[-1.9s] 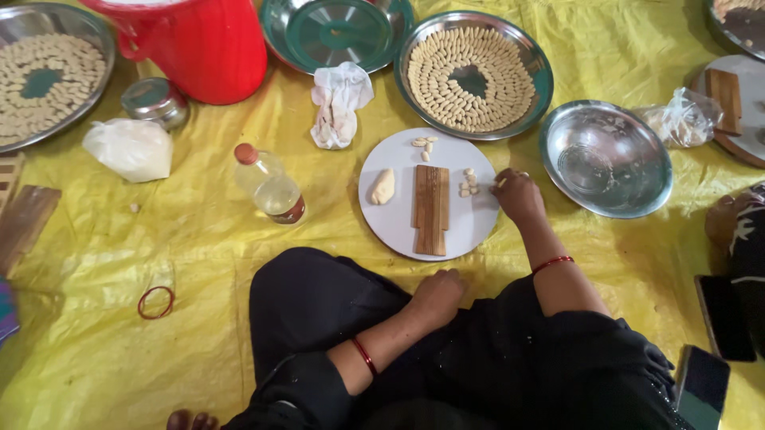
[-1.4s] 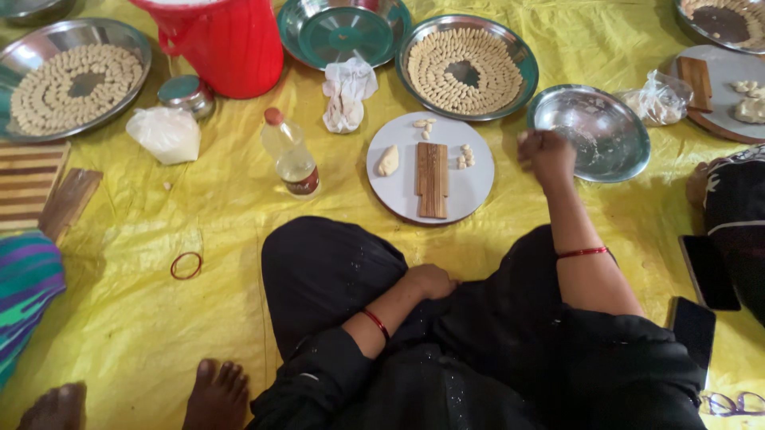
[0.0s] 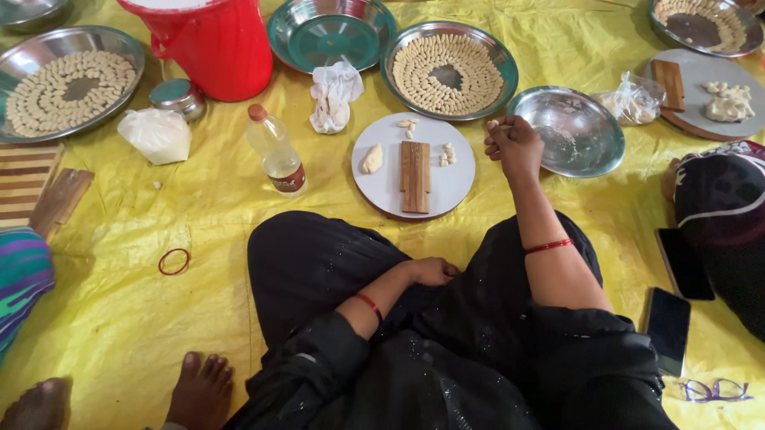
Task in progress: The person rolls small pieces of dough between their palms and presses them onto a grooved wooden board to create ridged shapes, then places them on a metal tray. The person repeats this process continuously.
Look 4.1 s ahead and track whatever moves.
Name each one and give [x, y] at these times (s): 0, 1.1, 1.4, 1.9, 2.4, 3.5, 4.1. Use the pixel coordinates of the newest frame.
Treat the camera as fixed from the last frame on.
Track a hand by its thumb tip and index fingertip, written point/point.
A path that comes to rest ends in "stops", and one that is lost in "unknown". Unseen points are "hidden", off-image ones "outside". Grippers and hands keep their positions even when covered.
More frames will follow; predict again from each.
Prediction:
small dough piece: hidden [464, 160] [459, 154] hidden hidden hidden [379, 170]
left hand: [455, 283]/[459, 279] [431, 300]/[444, 292] [419, 270]/[415, 260] [397, 141]/[433, 138] [349, 121]/[385, 110] [368, 137]/[408, 134] [361, 133]/[403, 128]
right hand: [489, 122]/[493, 126] [459, 160]/[462, 161] [456, 153]/[458, 154] [363, 176]/[362, 134] [361, 170]/[361, 121] [344, 168]/[341, 125] [382, 131]/[376, 133]

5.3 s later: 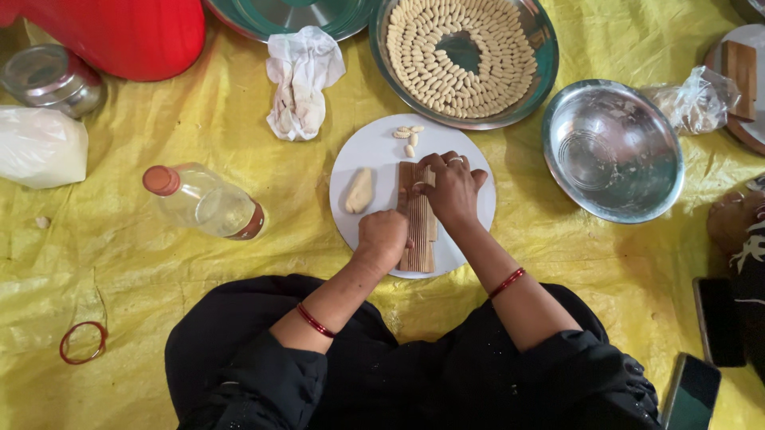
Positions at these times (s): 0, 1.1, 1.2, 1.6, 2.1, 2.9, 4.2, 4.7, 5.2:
small dough piece: [420, 185] [419, 154] stops
small dough piece: hidden hidden [463, 181] [463, 183] hidden hidden [428, 201] [411, 197] [415, 193]
left hand: [407, 236]/[401, 218] [398, 243]/[399, 245] [399, 242]/[398, 244] [408, 224]/[398, 218] [373, 168]/[410, 166] [387, 183]/[445, 167] [354, 161]/[403, 151] [410, 240]/[401, 241] [407, 242]/[404, 242]
right hand: [415, 190]/[423, 168] [444, 155]/[453, 147] [458, 156]/[460, 150] [481, 188]/[458, 174] [399, 214]/[402, 194] [328, 249]/[337, 161] [402, 203]/[403, 189] [410, 199]/[419, 191] [413, 188]/[418, 171]

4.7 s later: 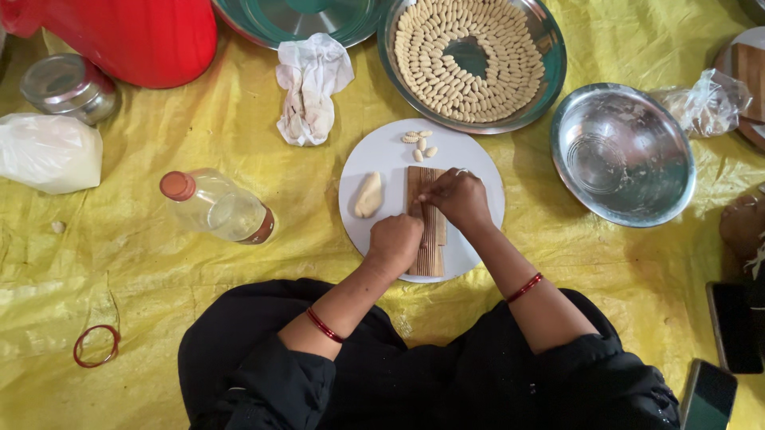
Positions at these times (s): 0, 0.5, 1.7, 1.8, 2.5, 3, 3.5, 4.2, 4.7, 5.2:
small dough piece: [423, 197] [427, 192] [432, 165] stops
small dough piece: hidden hidden [475, 184] [476, 182] [467, 181] hidden hidden hidden [389, 218] [438, 195]
left hand: [421, 240]/[412, 241] [418, 241]/[415, 242] [420, 237]/[411, 237] [417, 222]/[409, 223] [393, 168]/[412, 166] [381, 188]/[426, 164] [390, 184]/[435, 167] [381, 177]/[425, 201] [349, 169]/[412, 149] [426, 227]/[411, 219]
right hand: [421, 199]/[430, 190] [424, 188]/[430, 170] [479, 187]/[473, 179] [477, 178]/[474, 173] [461, 186]/[457, 179] [370, 228]/[365, 170] [361, 231]/[363, 166] [349, 268]/[331, 195] [394, 227]/[398, 207] [436, 197]/[442, 185]

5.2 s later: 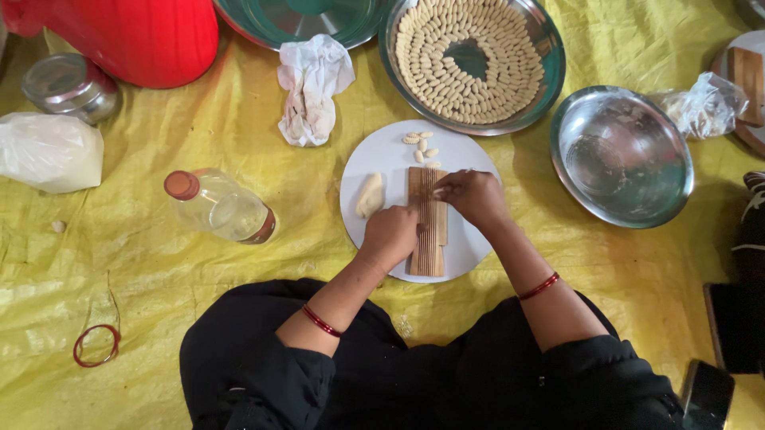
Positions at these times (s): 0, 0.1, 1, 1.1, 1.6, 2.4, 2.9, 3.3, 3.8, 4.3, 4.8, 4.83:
small dough piece: [438, 192] [432, 191] [425, 177] [426, 174] [431, 155] stops
left hand: [426, 225]/[411, 217] [425, 235]/[409, 229] [410, 236]/[408, 238] [408, 238]/[407, 240] [415, 241]/[410, 245] [391, 163]/[407, 161] [385, 197]/[422, 148] [369, 160]/[426, 144] [355, 162]/[406, 157] [341, 159]/[402, 145] [356, 161]/[397, 158] [361, 161]/[399, 159]
right hand: [436, 195]/[442, 183] [428, 197]/[434, 187] [428, 169]/[441, 146] [431, 163]/[445, 144] [471, 166]/[469, 160] [438, 198]/[437, 175] [370, 244]/[366, 166] [364, 250]/[367, 165] [398, 224]/[362, 162] [388, 212]/[389, 201] [478, 200]/[476, 192] [483, 202]/[481, 194]

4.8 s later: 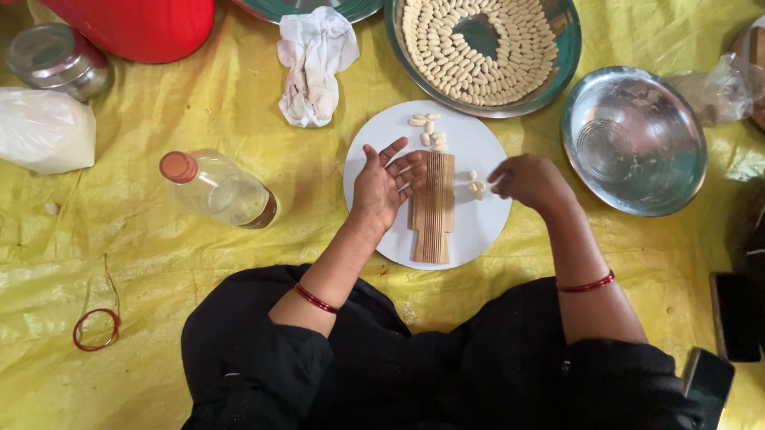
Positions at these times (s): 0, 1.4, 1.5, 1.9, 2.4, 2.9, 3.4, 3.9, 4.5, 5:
small dough piece: [491, 183] [433, 187] [435, 184] [434, 177] [434, 164] [434, 152] stops
left hand: [369, 146]/[408, 145] [420, 229]/[421, 224] [421, 225]/[423, 212] [420, 228]/[422, 219] [416, 224]/[420, 208] [414, 226]/[417, 211] [438, 191]/[441, 182] [398, 164]/[447, 143] [381, 169]/[439, 136] [390, 154]/[414, 190]
right hand: [491, 192]/[490, 184] [430, 191]/[434, 182] [432, 189]/[438, 175] [431, 176]/[443, 150] [444, 168]/[451, 148] [475, 178]/[473, 161] [467, 176]/[473, 165] [355, 252]/[340, 181] [364, 239]/[354, 157] [362, 262]/[331, 186]

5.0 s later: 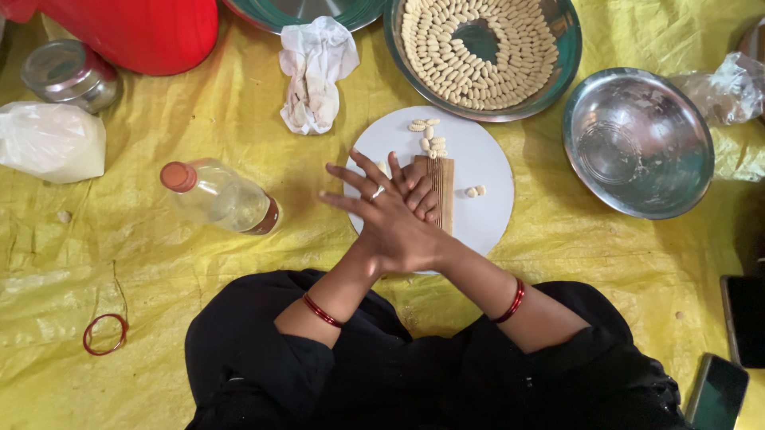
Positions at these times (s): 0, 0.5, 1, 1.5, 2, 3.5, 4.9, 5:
grooved wooden board: [439, 205] [439, 205] [439, 205] [439, 205] [439, 205] [396, 228] [393, 210] [393, 210]
small dough piece: hidden [381, 201] [444, 168] [436, 184] [437, 176] [425, 127] [428, 138] [428, 138]
left hand: [384, 157]/[408, 192] [320, 143]/[401, 111] [434, 186]/[420, 189] [417, 229]/[413, 228] [414, 225]/[415, 225] [418, 232]/[419, 236] [389, 178]/[433, 148] [368, 184]/[408, 137]
right hand: [354, 267]/[323, 191] [394, 194]/[397, 176] [439, 174]/[448, 163] [434, 193]/[441, 176] [435, 170]/[446, 152] [420, 136]/[431, 119] [349, 255]/[340, 175] [347, 256]/[335, 180]

